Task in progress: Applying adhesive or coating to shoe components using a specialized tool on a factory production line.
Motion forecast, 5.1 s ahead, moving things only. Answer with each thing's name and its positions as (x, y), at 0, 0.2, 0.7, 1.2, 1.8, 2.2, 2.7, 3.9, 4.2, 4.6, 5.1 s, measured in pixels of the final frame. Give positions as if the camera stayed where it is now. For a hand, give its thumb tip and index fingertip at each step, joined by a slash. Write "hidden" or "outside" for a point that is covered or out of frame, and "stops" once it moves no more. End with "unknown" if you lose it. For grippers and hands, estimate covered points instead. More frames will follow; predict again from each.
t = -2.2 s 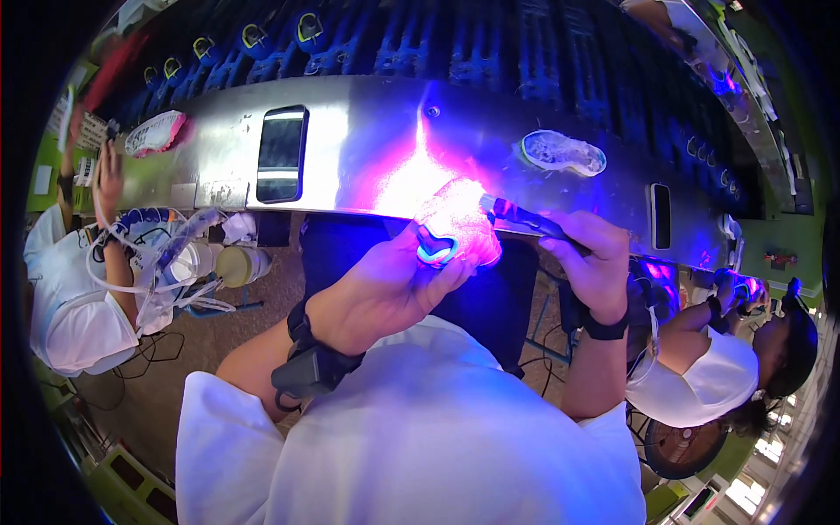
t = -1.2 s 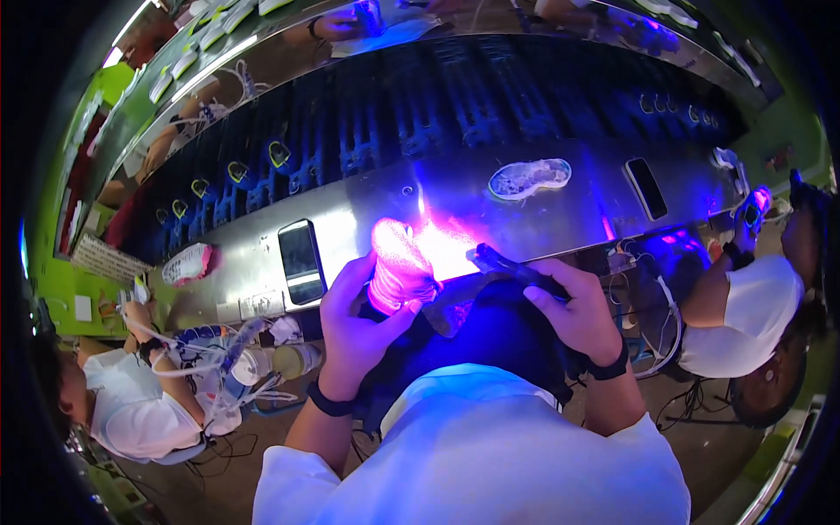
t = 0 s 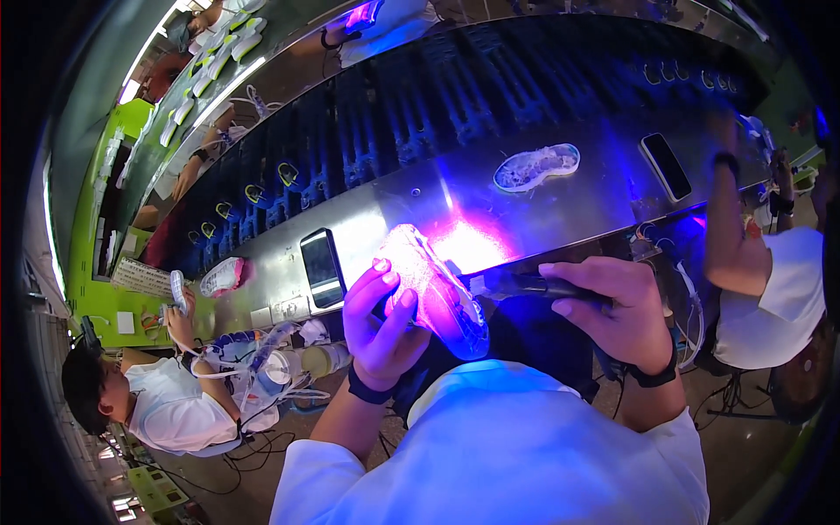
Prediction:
black adhesive brush with hose: (522, 285) (517, 287) (523, 297) (509, 286) (544, 283) (479, 237) (558, 237) (564, 194) (588, 169) (563, 171) (551, 183)
blue shoe upper with yellow-green collar: (433, 291) (431, 296) (431, 293) (425, 287) (408, 290) (403, 307) (368, 212) (304, 170) stops
left hand: (437, 306)/(414, 288) (430, 311)/(422, 296) (425, 307)/(436, 300) (414, 304)/(424, 287) (417, 308)/(422, 298) (416, 335)/(429, 331) (393, 229)/(370, 188) (430, 212)/(424, 200) (418, 222)/(415, 212) stops
right hand: (557, 307)/(551, 267) (549, 311)/(540, 272) (554, 319)/(539, 282) (531, 309)/(517, 273) (549, 305)/(537, 272) (506, 270)/(493, 220) (566, 270)/(560, 238) (574, 237)/(571, 196) (593, 200)/(597, 169) (570, 193)/(571, 172) (568, 203)/(564, 194)

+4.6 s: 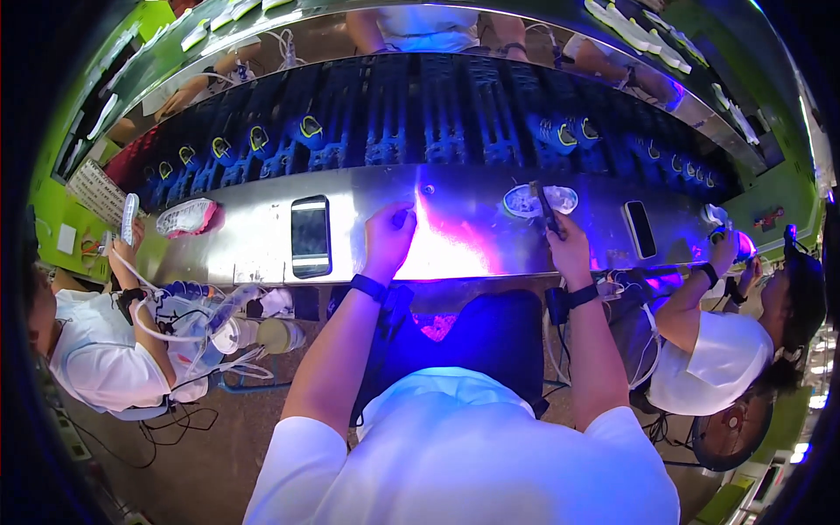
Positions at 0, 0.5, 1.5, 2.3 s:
black adhesive brush with hose: (547, 210) (543, 215) (534, 225) (536, 220)
right hand: (549, 231)/(554, 213) (554, 236)/(551, 228) (492, 235)/(490, 226) (495, 229)/(493, 221)

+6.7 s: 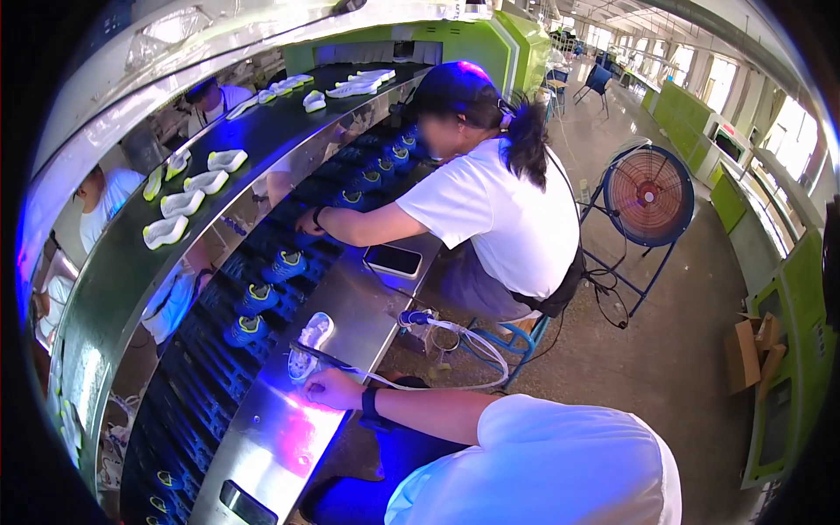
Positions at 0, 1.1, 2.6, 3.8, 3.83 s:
black adhesive brush with hose: (324, 357) (327, 358) (324, 352) (330, 329) (329, 329)
right hand: (311, 398)/(308, 395) (313, 395)/(308, 391) (349, 354)/(342, 347) (344, 341)/(335, 336) (343, 340)/(335, 335)

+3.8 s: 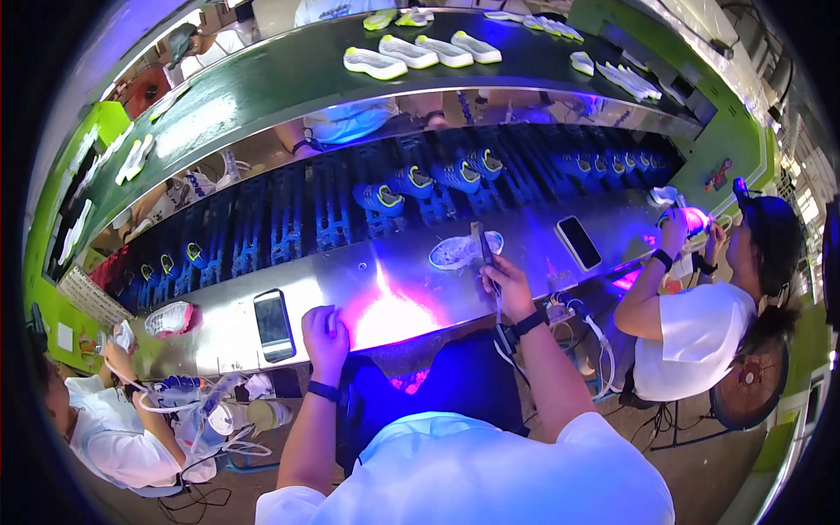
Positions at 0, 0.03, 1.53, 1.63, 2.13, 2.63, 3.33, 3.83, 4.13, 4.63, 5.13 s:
black adhesive brush with hose: (484, 252) (484, 252) (488, 259) (488, 257) (493, 247) (495, 258) (491, 266) (490, 258) (502, 253) (483, 287) (481, 301)
blue shoe upper with yellow-green collar: (415, 181) (415, 181) (415, 181) (415, 181) (415, 181) (415, 181) (418, 187) (398, 296) (403, 290) (427, 315) (436, 314)
left hand: (339, 320)/(336, 311) (339, 319)/(334, 309) (351, 312)/(347, 308) (352, 311)/(349, 308) (341, 314)/(334, 303) (364, 252)/(362, 234) (425, 205)/(409, 165) (393, 335)/(401, 298) (410, 303)/(393, 287) (418, 334)/(421, 308) (423, 334)/(433, 318)
right hand: (487, 272)/(483, 260) (488, 270)/(483, 260) (486, 274)/(488, 256) (487, 274)/(488, 256) (491, 268)/(493, 252) (494, 275)/(494, 265) (491, 283)/(492, 269) (491, 278)/(491, 266) (504, 270)/(501, 262) (498, 306)/(491, 280) (493, 316)/(484, 289)

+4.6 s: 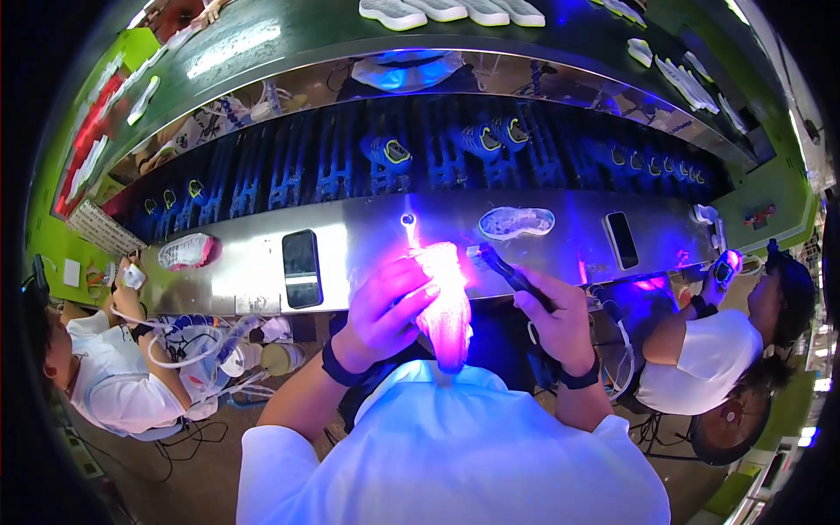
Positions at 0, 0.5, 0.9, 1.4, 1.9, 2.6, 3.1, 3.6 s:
black adhesive brush with hose: (508, 273) (503, 287) (517, 312) (515, 306) (510, 314) (512, 295) (512, 278) (520, 284)
blue shoe upper with yellow-green collar: (445, 304) (455, 306) (464, 303) (454, 291) (451, 287) (443, 295) (462, 293) (465, 293)
left hand: (428, 314)/(437, 289) (434, 315)/(448, 302) (444, 317)/(464, 302) (424, 303)/(450, 286) (433, 305)/(444, 271) (442, 320)/(440, 279) (469, 333)/(463, 296) (469, 326)/(461, 301)
right hand: (521, 297)/(519, 267) (512, 306)/(509, 275) (528, 328)/(520, 305) (523, 323)/(515, 298) (517, 332)/(508, 316) (530, 312)/(520, 284) (519, 298)/(513, 273) (524, 299)/(518, 275)

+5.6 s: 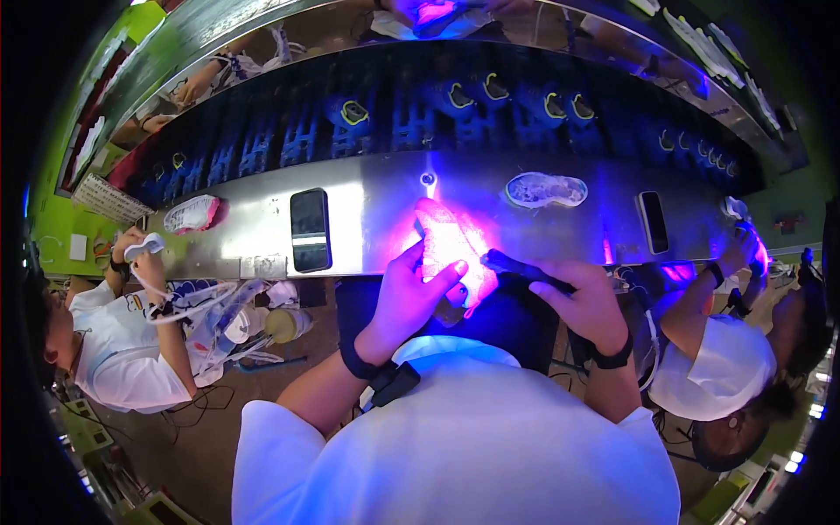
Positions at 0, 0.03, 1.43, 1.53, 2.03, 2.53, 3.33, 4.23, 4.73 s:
black adhesive brush with hose: (522, 270) (521, 271) (519, 260) (520, 261) (521, 259) (491, 253) (528, 264) (499, 279) (568, 251)
blue shoe upper with yellow-green collar: (454, 256) (451, 256) (458, 271) (459, 272) (452, 277) (421, 264) (473, 261) (435, 229) (349, 113)
left hand: (464, 266)/(458, 249) (460, 266)/(454, 249) (434, 258)/(474, 275) (437, 264)/(477, 285) (422, 258)/(465, 268) (398, 253)/(415, 233) (444, 252)/(467, 227) (416, 231)/(418, 199) (364, 106)/(344, 113)
right hand: (542, 291)/(541, 262) (540, 291)/(538, 261) (538, 281)/(535, 253) (536, 280)/(533, 250) (531, 280)/(527, 250) (539, 271)/(521, 245) (545, 302)/(555, 257) (516, 300)/(511, 270) (567, 275)/(570, 257)

